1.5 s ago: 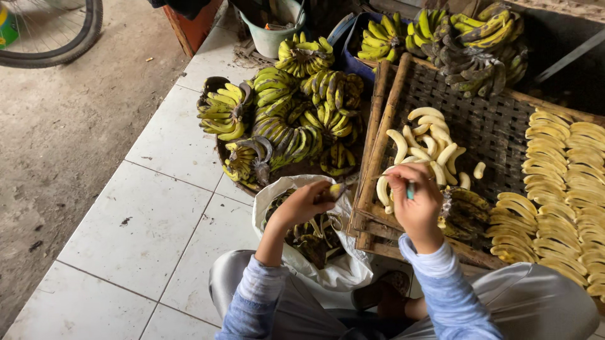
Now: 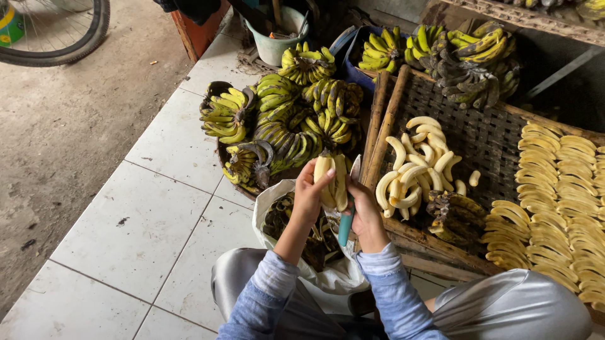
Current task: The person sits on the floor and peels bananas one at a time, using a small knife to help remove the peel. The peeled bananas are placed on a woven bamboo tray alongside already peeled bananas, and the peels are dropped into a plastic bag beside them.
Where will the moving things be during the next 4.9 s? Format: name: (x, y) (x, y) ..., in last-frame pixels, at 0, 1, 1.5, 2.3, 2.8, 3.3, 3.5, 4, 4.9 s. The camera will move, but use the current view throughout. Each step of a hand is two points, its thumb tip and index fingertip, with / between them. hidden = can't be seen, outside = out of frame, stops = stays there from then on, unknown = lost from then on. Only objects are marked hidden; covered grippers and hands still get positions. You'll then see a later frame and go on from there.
small knife with teal handle: (349, 203) (360, 215) (409, 210) (484, 201) (469, 229) (497, 225) (462, 228) (428, 223) (364, 214)
small ripe banana: (326, 181) (282, 163) (367, 192) hidden hidden hidden hidden (426, 191) (426, 191)
brown-mottled yellow banana: hidden hidden hidden (445, 199) (441, 204) (458, 205) (422, 205) (367, 194) (329, 204)
left hand: (331, 173)/(328, 161) (288, 166)/(284, 151) (365, 191)/(363, 174) (424, 206)/(413, 197) (417, 206)/(407, 193) (426, 196)/(415, 182) (399, 193)/(415, 197) (370, 209)/(367, 189) (325, 197)/(323, 185)
right hand: (348, 178)/(340, 181) (351, 189)/(341, 196) (354, 201)/(359, 197) (460, 197)/(477, 206) (457, 204)/(468, 208) (470, 213)/(490, 202) (443, 210)/(461, 203) (382, 206)/(394, 184) (366, 184)/(352, 202)

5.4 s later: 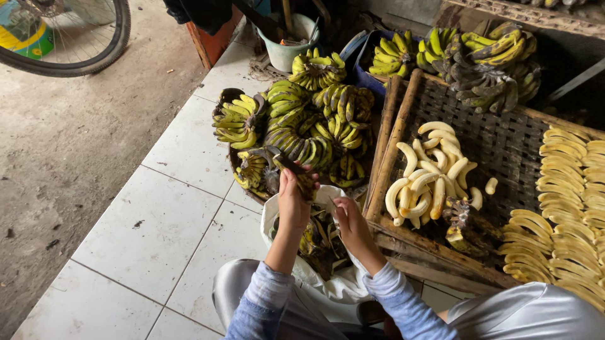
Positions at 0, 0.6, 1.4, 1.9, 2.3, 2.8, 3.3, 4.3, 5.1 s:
small knife with teal handle: (337, 210) hidden hidden (341, 205) (404, 178) (345, 186) (348, 194) (366, 222) (452, 208)
brown-mottled yellow banana: (296, 176) (307, 177) (309, 186) (313, 182) (316, 178) (315, 171) (321, 185) (318, 183) (436, 178)
left hand: (286, 169)/(297, 162) (297, 170)/(310, 165) (294, 170)/(314, 166) (309, 166)/(327, 165) (320, 186)/(319, 174) (314, 170)/(321, 165) (313, 175)/(323, 173) (311, 169)/(319, 161) (367, 196)/(370, 182)
right hand: (335, 208)/(333, 200) (330, 209)/(325, 193) (314, 221)/(325, 207) (329, 206)/(332, 208) (392, 177)/(396, 174) (324, 192)/(330, 183) (337, 180)/(335, 182) (367, 194)/(362, 198) (435, 184)/(433, 184)

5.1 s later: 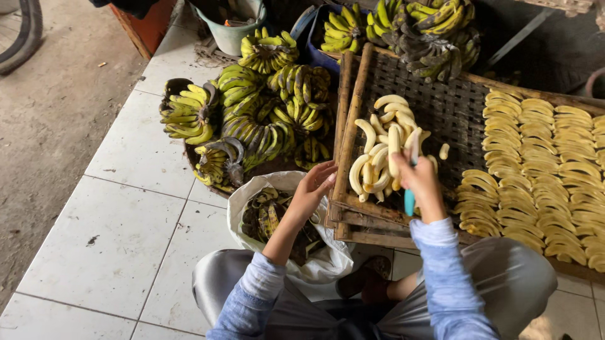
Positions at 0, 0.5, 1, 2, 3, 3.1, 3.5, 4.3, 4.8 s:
small knife with teal handle: (412, 178) (449, 186) (401, 197) (438, 187) hidden hidden hidden (307, 182) (283, 212)
small dark-skinned banana: hidden hidden hidden (427, 210) (307, 185) (306, 186) (298, 175) (281, 169) (275, 175)
left hand: (333, 177)/(334, 163) (362, 203)/(360, 184) (397, 214)/(391, 183) (350, 207)/(352, 199) (308, 173)/(316, 178) (308, 173)/(315, 180) (297, 166)/(310, 165) (279, 186)/(273, 165) (251, 203)/(255, 186)
right hand: (395, 156)/(394, 157) (428, 186)/(443, 188) (392, 195)/(402, 187) (420, 191)/(439, 189) (329, 202)/(333, 181) (329, 197)/(334, 178) (317, 191)/(320, 179) (307, 187)/(304, 178) (279, 221)/(272, 197)

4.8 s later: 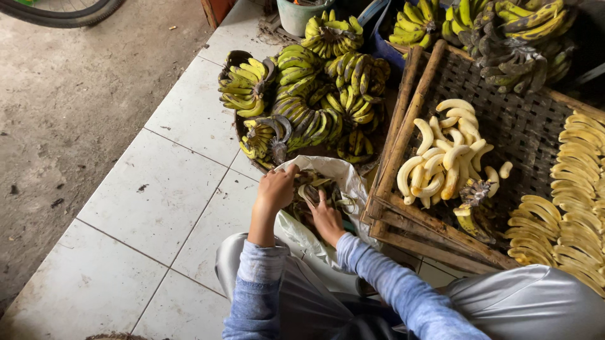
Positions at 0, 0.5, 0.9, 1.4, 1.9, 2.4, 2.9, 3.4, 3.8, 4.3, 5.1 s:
small knife with teal handle: (317, 198) (328, 174) (337, 155) (352, 161) (343, 176) (363, 175) (375, 185) (365, 193) (369, 190) (373, 191) (341, 177)
small dark-skinned banana: (317, 161) (310, 165) (305, 169) (314, 158) (328, 162) (338, 155) (351, 168) (354, 160) (341, 161) (339, 166) (321, 159)
left hand: (288, 183)/(294, 168) (295, 181)/(302, 168) (293, 177)/(300, 163) (309, 172)/(309, 153) (324, 177)/(323, 161) (339, 168)/(334, 154) (343, 159)/(340, 161) (347, 150)/(347, 153) (324, 140)/(333, 141) (336, 155)/(340, 150) (312, 148)/(324, 151)
right hand: (311, 206)/(309, 181) (312, 217)/(307, 192) (332, 158)/(337, 145) (344, 158)/(344, 156) (336, 179)/(340, 175) (345, 177)/(346, 170) (364, 168)/(359, 168) (369, 168)/(364, 172) (372, 167)/(364, 176) (379, 169)/(371, 177) (336, 168)/(338, 160)

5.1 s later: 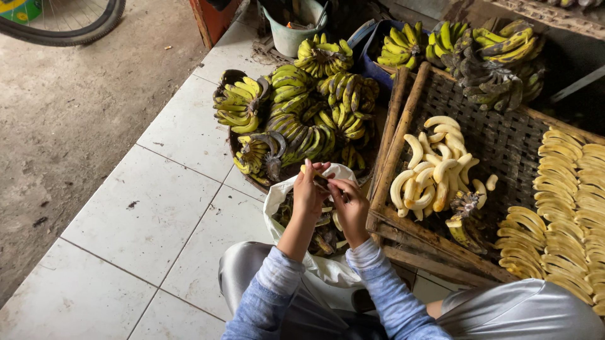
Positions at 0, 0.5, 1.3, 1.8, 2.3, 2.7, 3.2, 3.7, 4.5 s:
small knife with teal handle: (335, 191) (337, 191) (380, 193) (467, 227) (447, 233) (431, 239) (397, 214) (348, 205) (337, 192)
small dark-skinned banana: (315, 174) (318, 171) (362, 176) (433, 173) stops
blotchy yellow-brown banana: (463, 234) (463, 234) (463, 234) (457, 233) (453, 224) (446, 229) (375, 196) (338, 188) (342, 171)
left hand: (305, 163)/(318, 166) (313, 161)/(322, 167) (339, 167)/(352, 167) (346, 170)/(353, 168) (350, 171)/(355, 172) (356, 180)/(364, 180) (370, 190)/(371, 187) (322, 181)/(335, 184) (329, 178)/(339, 166)
right hand: (330, 182)/(332, 175) (328, 177)/(327, 171) (358, 190)/(362, 192) (451, 220)/(462, 215) (443, 210)/(452, 219) (444, 209)/(424, 211) (386, 206)/(393, 197) (348, 212)/(354, 194) (338, 199)/(342, 185)

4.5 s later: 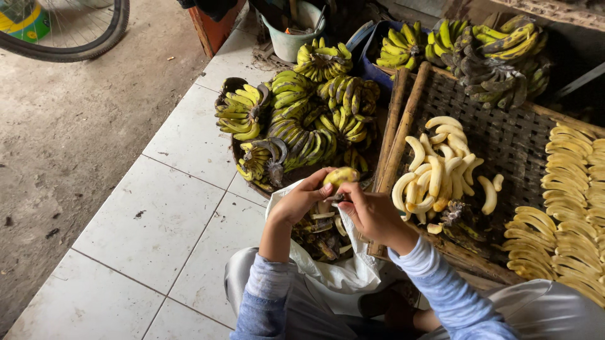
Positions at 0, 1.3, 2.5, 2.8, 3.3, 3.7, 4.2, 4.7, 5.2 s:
small knife with teal handle: (338, 197) (359, 201) (374, 192) (352, 218) (348, 191) (346, 204) (376, 221) (481, 203) (448, 201)
blotchy yellow-brown banana: (340, 178) (323, 173) (338, 172) (287, 160) (315, 169) (306, 162) (375, 189) (425, 177) (425, 177)
blackened banana: hidden hidden hidden hidden hidden hidden (457, 226) (457, 226) (449, 214)
left hand: (331, 183)/(340, 170) (328, 176)/(323, 166) (340, 179)/(339, 162) (276, 159)/(278, 146) (316, 164)/(321, 157) (307, 165)/(302, 158) (363, 182)/(372, 180) (392, 207)/(390, 194) (405, 222)/(398, 201)
right hand: (339, 204)/(343, 190) (349, 179)/(347, 175) (368, 169)/(361, 170) (346, 190)/(338, 191) (328, 182)/(330, 176) (333, 184)/(331, 182) (366, 197)/(364, 204) (463, 204)/(472, 190) (451, 218)/(461, 204)

